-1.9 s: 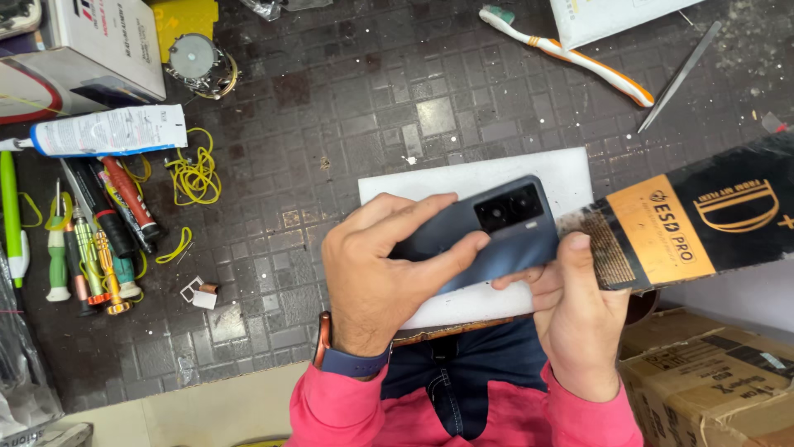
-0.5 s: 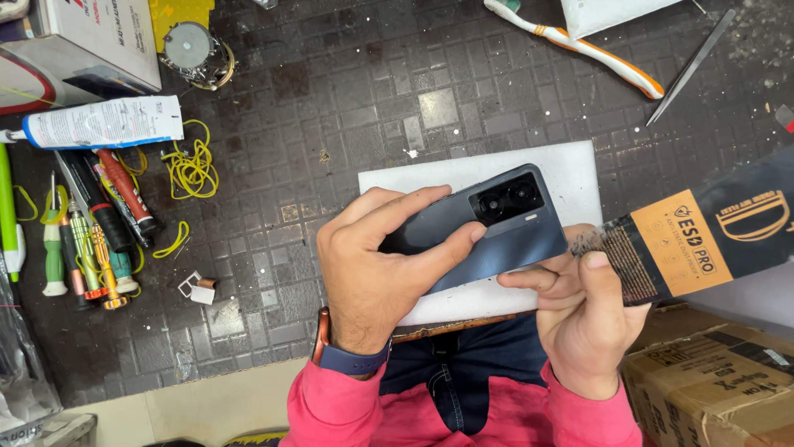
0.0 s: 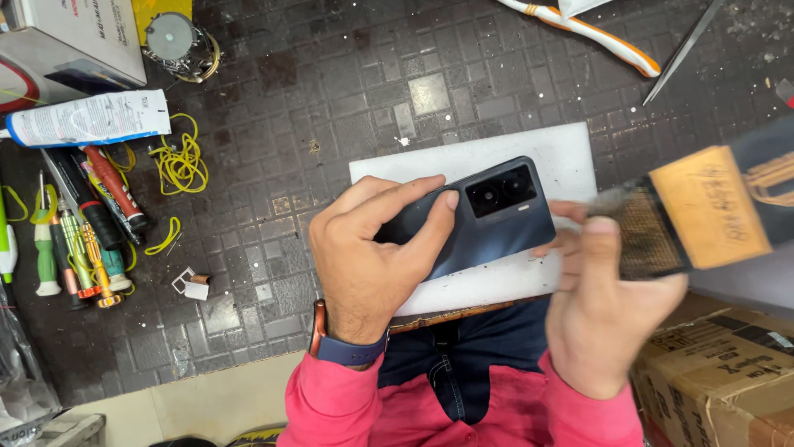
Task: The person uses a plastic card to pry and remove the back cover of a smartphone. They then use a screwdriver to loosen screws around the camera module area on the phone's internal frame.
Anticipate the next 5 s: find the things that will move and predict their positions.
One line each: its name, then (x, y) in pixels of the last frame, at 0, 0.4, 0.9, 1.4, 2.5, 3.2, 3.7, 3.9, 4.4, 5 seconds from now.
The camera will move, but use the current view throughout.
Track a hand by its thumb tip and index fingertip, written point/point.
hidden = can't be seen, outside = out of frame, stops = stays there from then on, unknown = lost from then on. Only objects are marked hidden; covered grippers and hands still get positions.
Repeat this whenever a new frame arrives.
black and orange plastic card: (732, 202) (686, 129) (661, 127) (642, 137) (689, 163) (477, 375) (466, 358) (511, 354) (536, 345) (549, 347)
left hand: (447, 199)/(434, 176) (445, 196)/(437, 183) (450, 196)/(439, 182) (449, 196)/(439, 185) (451, 194)/(438, 184) (450, 186)/(438, 192) (451, 190)/(439, 198) stops
right hand: (600, 216)/(611, 203) (572, 214)/(573, 214) (566, 218)/(581, 195) (556, 221)/(578, 196) (575, 223)/(592, 214) (510, 321)/(514, 310) (504, 303)/(508, 302) (529, 295)/(533, 289) (548, 282)/(552, 281) (557, 279)/(562, 283)

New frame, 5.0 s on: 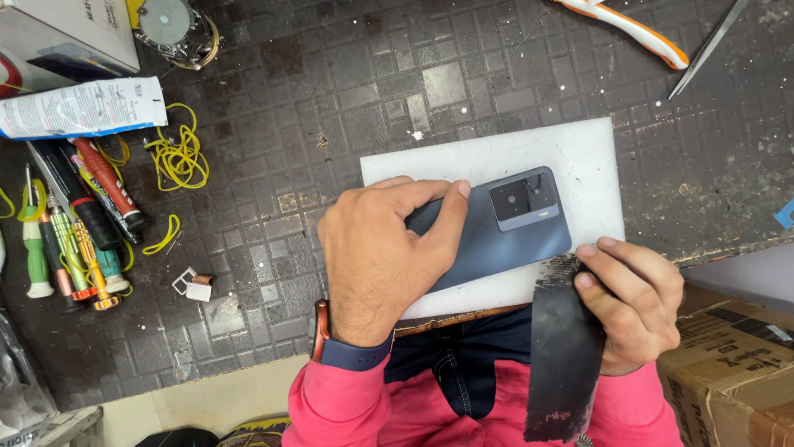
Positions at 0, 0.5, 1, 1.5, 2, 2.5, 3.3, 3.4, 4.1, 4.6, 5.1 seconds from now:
dark blue smartphone: (478, 232) (484, 228) (505, 220) (516, 215) (521, 223) (506, 213) (507, 211) (509, 212) (511, 213) (517, 224) (516, 231)
phone back cover: (480, 231) (487, 226) (507, 220) (518, 215) (524, 222) (508, 212) (510, 210) (512, 210) (514, 212) (520, 223) (519, 230)
black and orange plastic card: (564, 348) (573, 342) (568, 341) (781, 275) (697, 225) (741, 298) (713, 279) (717, 279) (709, 312) (728, 307) (770, 195)
left hand: (460, 188)/(449, 192) (473, 222)/(458, 186) (491, 276)/(487, 170) (490, 269)/(482, 185) (498, 271)/(486, 195) (500, 261)/(478, 165) (503, 263)/(486, 155) (505, 261)/(488, 154) (522, 269)/(497, 153) (514, 275)/(511, 159) (511, 282)/(515, 165)
right hand: (574, 276)/(579, 280) (575, 262)/(585, 272) (569, 265)/(582, 273) (651, 272)/(683, 249) (573, 287)/(604, 262) (595, 294)/(561, 274) (573, 270)/(542, 277) (574, 269)/(540, 279) (566, 257)/(521, 290) (559, 265)/(536, 278) (612, 222)/(621, 211)

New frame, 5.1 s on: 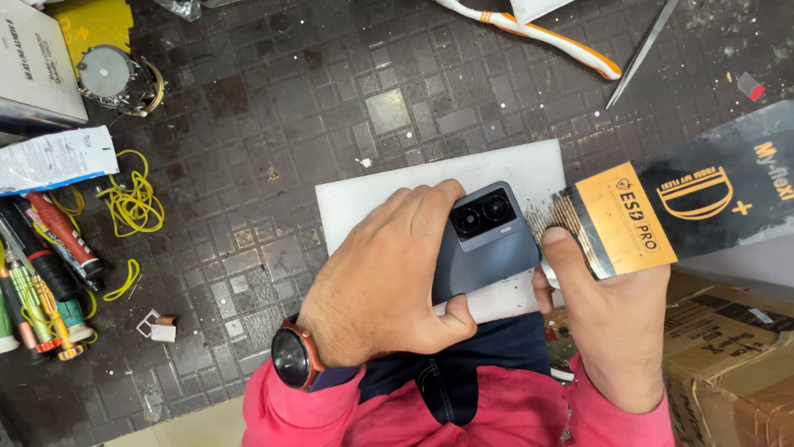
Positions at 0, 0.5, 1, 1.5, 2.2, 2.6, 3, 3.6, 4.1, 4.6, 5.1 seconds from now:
dark blue smartphone: (462, 251) (468, 248) (468, 249) (460, 231) (361, 214) (414, 219) (411, 219) (427, 217) (445, 221) (521, 245) (531, 248)
phone back cover: (464, 250) (477, 248) (480, 249) (471, 231) (341, 209) (395, 213) (388, 215) (405, 214) (428, 219) (456, 265) (448, 246)
black and orange plastic card: (682, 199) (660, 155) (635, 125) (677, 160) (681, 173) (678, 183) (676, 188) (618, 130) (523, 150) stops
left hand: (463, 299)/(454, 190) (461, 299)/(453, 188) (461, 301)/(452, 192) (465, 280)/(434, 159) (361, 271)/(333, 126) (410, 252)/(389, 139) (412, 232)/(390, 144) (428, 235)/(400, 153) (449, 244)/(422, 142) (457, 284)/(488, 180) (444, 220)/(458, 186)
right hand: (553, 233)/(560, 222) (541, 203)/(556, 184) (529, 186)/(534, 189) (568, 213)/(571, 197) (586, 211)/(587, 195) (584, 226)/(586, 194) (578, 232)/(581, 194) (606, 220)/(609, 203) (488, 307)/(551, 239) (549, 279)/(542, 240) (560, 268)/(548, 221)

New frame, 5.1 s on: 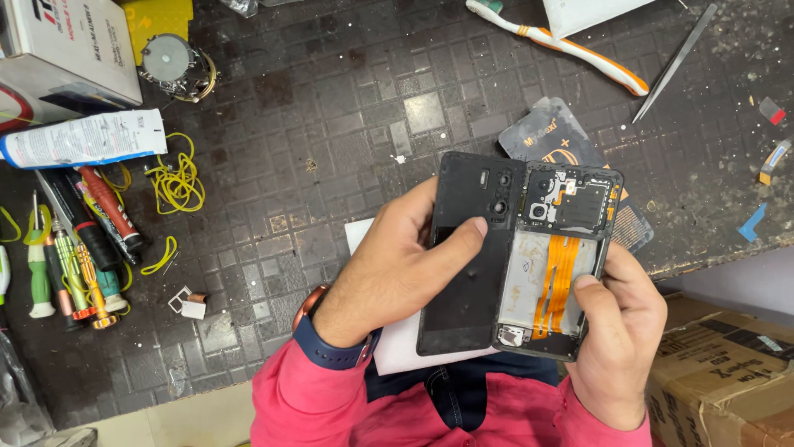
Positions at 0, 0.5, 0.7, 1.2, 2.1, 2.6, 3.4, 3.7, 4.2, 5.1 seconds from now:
dark blue smartphone: (556, 261) (544, 257) (545, 258) (539, 261) (533, 263) (454, 264) (443, 257) (443, 259) (437, 246) (453, 220)
phone back cover: (470, 253) (456, 246) (447, 240) (425, 212) (343, 77) stops
left hand: (479, 226)/(493, 195) (463, 213)/(471, 187) (457, 203)/(465, 180) (424, 167)/(434, 141) (306, 148)/(321, 109) (256, 158)/(288, 126) (271, 149)/(301, 154) (280, 149)/(305, 155) (300, 151)/(324, 160) (383, 147)/(389, 151)
right hand: (585, 282)/(575, 236) (573, 275)/(577, 218) (570, 277)/(580, 214) (569, 278)/(583, 214) (528, 323)/(585, 273) (459, 354)/(466, 307) (486, 306)/(526, 251) (485, 299)/(523, 254) (486, 284)/(527, 239) (488, 265)/(525, 224)

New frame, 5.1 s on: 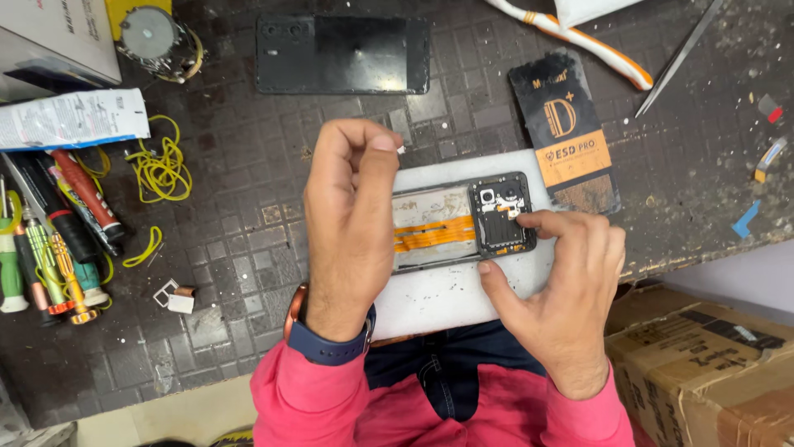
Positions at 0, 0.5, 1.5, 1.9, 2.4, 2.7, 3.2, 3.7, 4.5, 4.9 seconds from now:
left hand: (385, 138)/(391, 142) (421, 129)/(413, 132) (404, 145)/(420, 155) (358, 291)/(350, 271) unknown
right hand: (488, 260)/(528, 220) (501, 252)/(544, 213) (530, 294)/(577, 257) (499, 312)/(540, 271) (518, 277)/(569, 239) (524, 287)/(575, 247) (490, 177)/(555, 127) (497, 252)/(548, 211) (510, 278)/(555, 239) (510, 280)/(553, 239)

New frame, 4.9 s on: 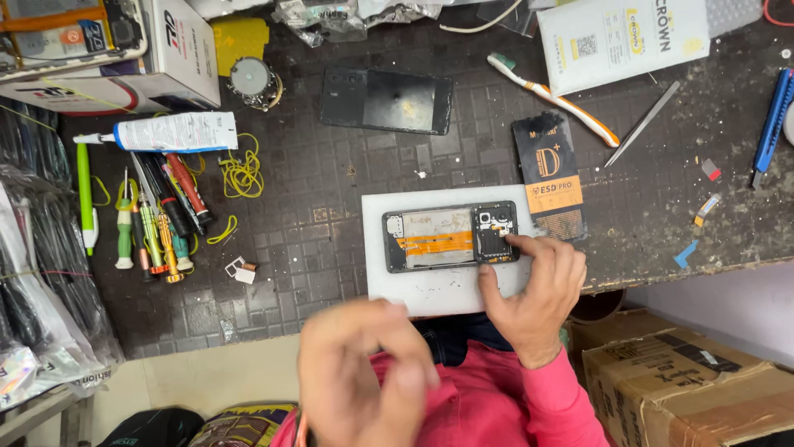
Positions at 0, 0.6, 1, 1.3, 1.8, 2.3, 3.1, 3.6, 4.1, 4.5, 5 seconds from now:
dark grey precision screwdriver: hidden hidden hidden hidden hidden (594, 256) (659, 251) (687, 235) (600, 277) (577, 267) (559, 265)
left hand: (408, 344)/(386, 304) (385, 261)/(378, 245) (385, 262)/(380, 245) (384, 262)/(381, 247) (386, 260)/(378, 243) (384, 263)/(378, 242) (382, 265)/(377, 243) (380, 264)/(376, 243) (389, 257)/(372, 217) stops
right hand: (487, 263)/(515, 237) (512, 269)/(537, 240) (644, 96)/(667, 77) (658, 82)/(666, 78) unknown

